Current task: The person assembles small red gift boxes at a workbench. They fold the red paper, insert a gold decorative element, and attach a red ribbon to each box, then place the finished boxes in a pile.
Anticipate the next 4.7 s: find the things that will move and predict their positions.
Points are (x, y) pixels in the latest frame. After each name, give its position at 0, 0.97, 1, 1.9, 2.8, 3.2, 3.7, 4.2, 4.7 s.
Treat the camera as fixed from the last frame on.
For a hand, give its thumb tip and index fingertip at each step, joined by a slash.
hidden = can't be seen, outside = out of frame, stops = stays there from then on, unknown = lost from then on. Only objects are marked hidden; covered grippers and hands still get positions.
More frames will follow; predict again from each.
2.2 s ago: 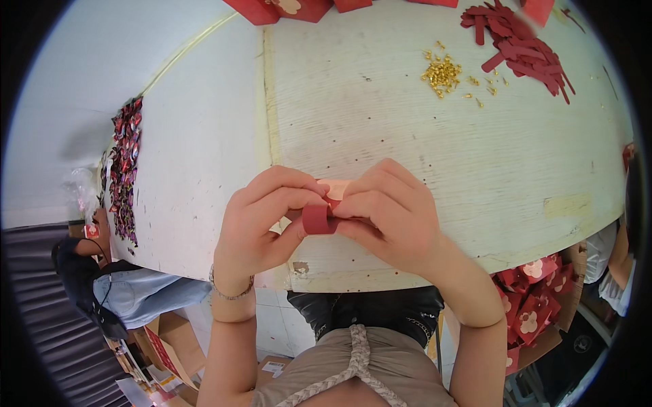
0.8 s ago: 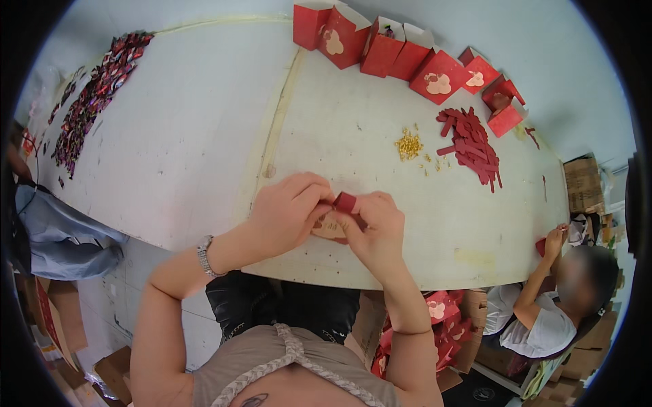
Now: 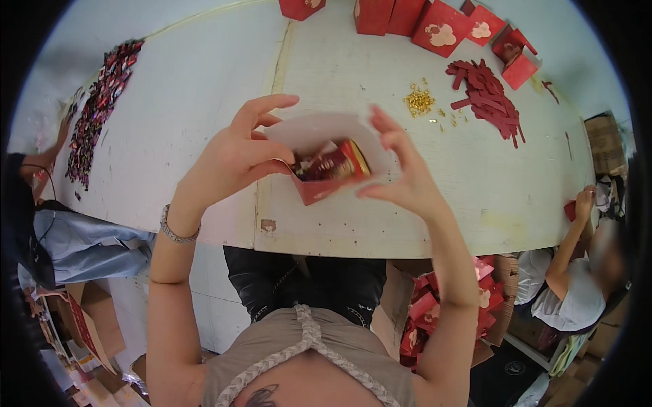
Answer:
red gift box: (326, 160) (312, 167) (312, 167) (315, 170) (320, 191) (320, 198) (317, 199) (322, 192) (323, 187)
left hand: (282, 161)/(285, 142) (284, 149)/(281, 137) (279, 149)/(279, 139) (274, 141)/(289, 142) (304, 143)/(309, 138) (303, 147)/(307, 141) (290, 153)/(303, 155) (297, 152)/(307, 147) (314, 146)/(315, 131)
right hand: (361, 196)/(385, 157) (331, 184)/(348, 153) (334, 183)/(349, 149) (338, 156)/(344, 149) (342, 151)/(338, 142) (342, 155)/(338, 151) (337, 155)/(340, 133) (348, 156)/(347, 147) (351, 153)/(346, 133)

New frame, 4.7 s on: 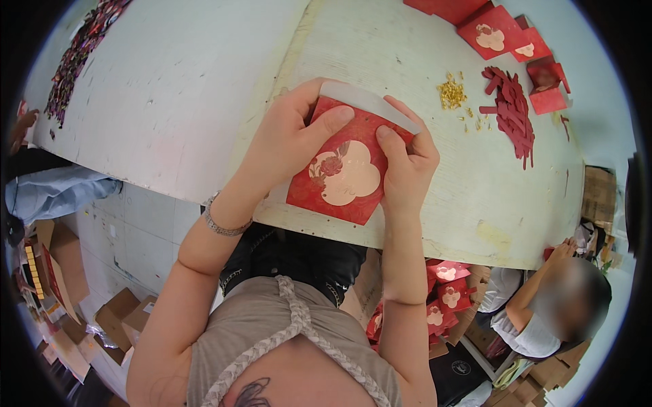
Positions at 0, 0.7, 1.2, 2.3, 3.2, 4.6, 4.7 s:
red gift box: (344, 161) (336, 179) (334, 181) (327, 189) (335, 170) (360, 126) (367, 129)
left hand: (345, 109)/(350, 92) (334, 125)/(345, 130) (336, 136)/(343, 98) (312, 128)/(333, 136) (344, 131)/(346, 126) (344, 84)/(348, 77) (349, 84)/(352, 75)
right hand: (383, 129)/(383, 105) (383, 150)/(376, 150) (356, 141)/(353, 124) (355, 152)/(348, 142) (372, 144)/(373, 127) (523, 153)/(524, 154) (529, 147)/(526, 147)

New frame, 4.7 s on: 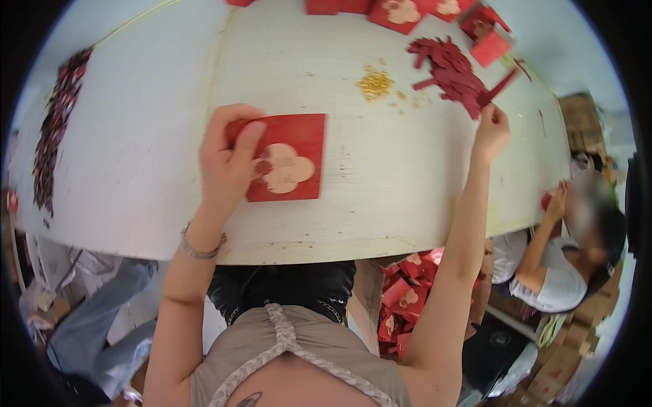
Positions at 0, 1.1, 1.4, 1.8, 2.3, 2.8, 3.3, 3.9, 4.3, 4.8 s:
red gift box: (282, 158) (279, 163) (282, 168) (283, 171) (283, 178) (269, 182) (272, 167) (274, 156) (273, 152) (276, 159)
dark red ribbon strip: (499, 88) (263, 109) (323, 130) (266, 91) (238, 115) (253, 129) (245, 148) (245, 162) (246, 168) (248, 185)
gold pin fastener: hidden hidden (285, 142) (290, 143) (279, 155) (271, 166) (272, 165) (274, 166) hidden hidden
left hand: (251, 124)/(251, 114) (262, 133)/(253, 122) (275, 142)/(266, 128) (274, 147)/(262, 136) (238, 135)/(250, 116) (245, 103)/(274, 78) (251, 134)/(259, 130) (246, 141)/(255, 130) (261, 157)/(249, 150) (261, 192)/(268, 165)
right hand: (480, 104)/(478, 104) (348, 146)/(347, 136) (298, 157)/(296, 143) (302, 140)/(309, 122) (285, 159)/(288, 143) (281, 174)/(287, 159) (279, 174)/(288, 162) (286, 187)/(287, 170) (283, 185)/(288, 164) (283, 190)/(285, 177)

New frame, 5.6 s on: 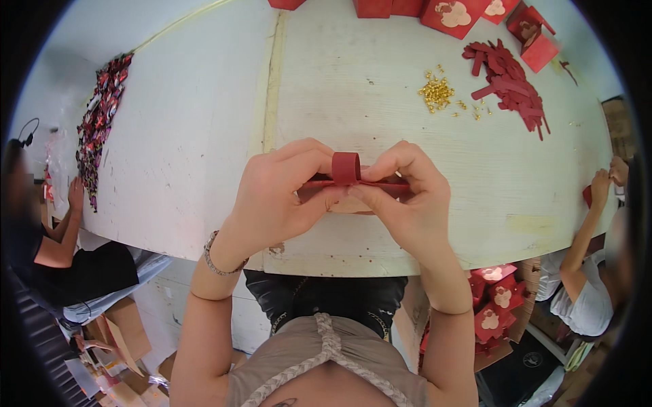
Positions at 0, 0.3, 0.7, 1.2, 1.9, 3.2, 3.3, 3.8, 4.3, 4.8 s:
red gift box: (352, 194) (349, 198) (342, 206) (385, 220) hidden hidden hidden hidden hidden hidden
red gift box: (286, 4) (286, 4) (286, 4) (286, 4) (340, 175) (350, 180) (350, 179) (360, 177) (353, 196) (354, 221)
dark red ribbon strip: (345, 167) (339, 163) (358, 175) (435, 222) hidden hidden hidden hidden hidden hidden
left hand: (337, 190)/(338, 172) (334, 189)/(332, 173) (336, 189)/(333, 176) (353, 141)/(363, 104) (297, 220)/(268, 198) (290, 155)/(304, 156) (296, 153)/(307, 154) (318, 154)/(313, 148) (319, 165)/(325, 144) (323, 186)/(333, 186)
right hand: (354, 190)/(369, 178) (348, 187)/(355, 169) (357, 190)/(353, 176) (426, 234)/(433, 219) (349, 244)/(379, 193) (369, 175)/(371, 167) (363, 181)/(375, 165) (376, 153)/(379, 153) (367, 163)/(360, 152) (371, 190)/(358, 191)

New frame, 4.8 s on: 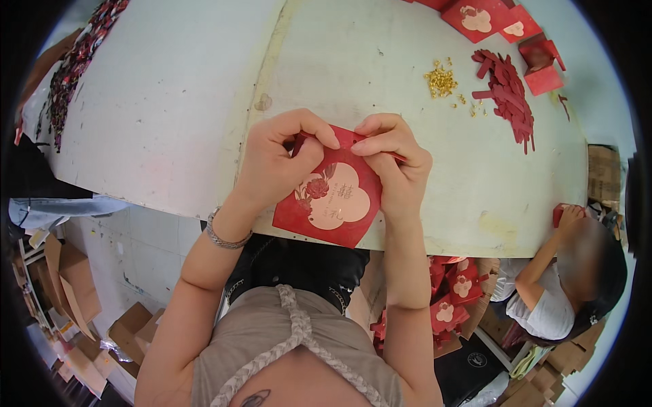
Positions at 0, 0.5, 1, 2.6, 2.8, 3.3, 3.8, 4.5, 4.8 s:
red gift box: (331, 188) (328, 181) (331, 103) (354, 147) (359, 148) (361, 147) (367, 143) (344, 138) (332, 129)
dark red ribbon strip: hidden hidden hidden (380, 54) (402, 79) (412, 111) (401, 191) (389, 86) (340, 102)
gold pin fastener: hidden hidden hidden (375, 127) (375, 127) (372, 127) (365, 124) (355, 120) (356, 120)
left hand: (316, 140)/(328, 142) (321, 125)/(331, 94) (334, 90)/(336, 73) (351, 106)/(353, 91) (354, 111)/(358, 97) (357, 117)/(364, 107) (365, 124)/(375, 120) (352, 75)/(402, 73) (316, 89)/(345, 83)
right hand: (367, 155)/(356, 151) (372, 156)/(366, 143) (428, 116)/(419, 93) (384, 143)/(391, 135) (376, 141)/(387, 131) (378, 142)/(386, 133) (381, 144)/(393, 134) (362, 128)/(381, 124) (354, 141)/(376, 130)

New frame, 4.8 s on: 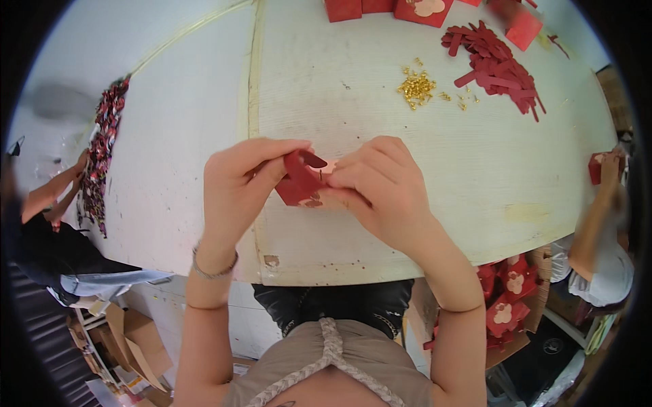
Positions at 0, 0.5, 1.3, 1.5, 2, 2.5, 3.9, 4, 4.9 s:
red gift box: (316, 185) (326, 178) (326, 191) (329, 199) (333, 202) (340, 214) hidden hidden hidden
red gift box: (343, 10) (343, 10) (343, 10) (343, 10) (343, 10) (343, 10) (326, 12) (298, 66) (328, 211)
dark red ribbon strip: (303, 167) (300, 203) (309, 193) (320, 180) (330, 171) (349, 181) hidden hidden hidden
left hand: (281, 161)/(301, 148) (294, 192)/(309, 176) (311, 196)/(313, 186) (314, 189)/(314, 178) (320, 186)/(319, 175) (327, 190)/(325, 185) (326, 13)/(299, 10) (298, 86)/(271, 89) (304, 189)/(302, 192)
right hand: (330, 195)/(340, 181) (333, 200)/(343, 179) (327, 203)/(333, 182) (341, 196)/(335, 171) (343, 190)/(326, 163) (344, 190)/(339, 175) (520, 309)/(536, 283) (490, 273)/(505, 245) (372, 190)/(372, 187)

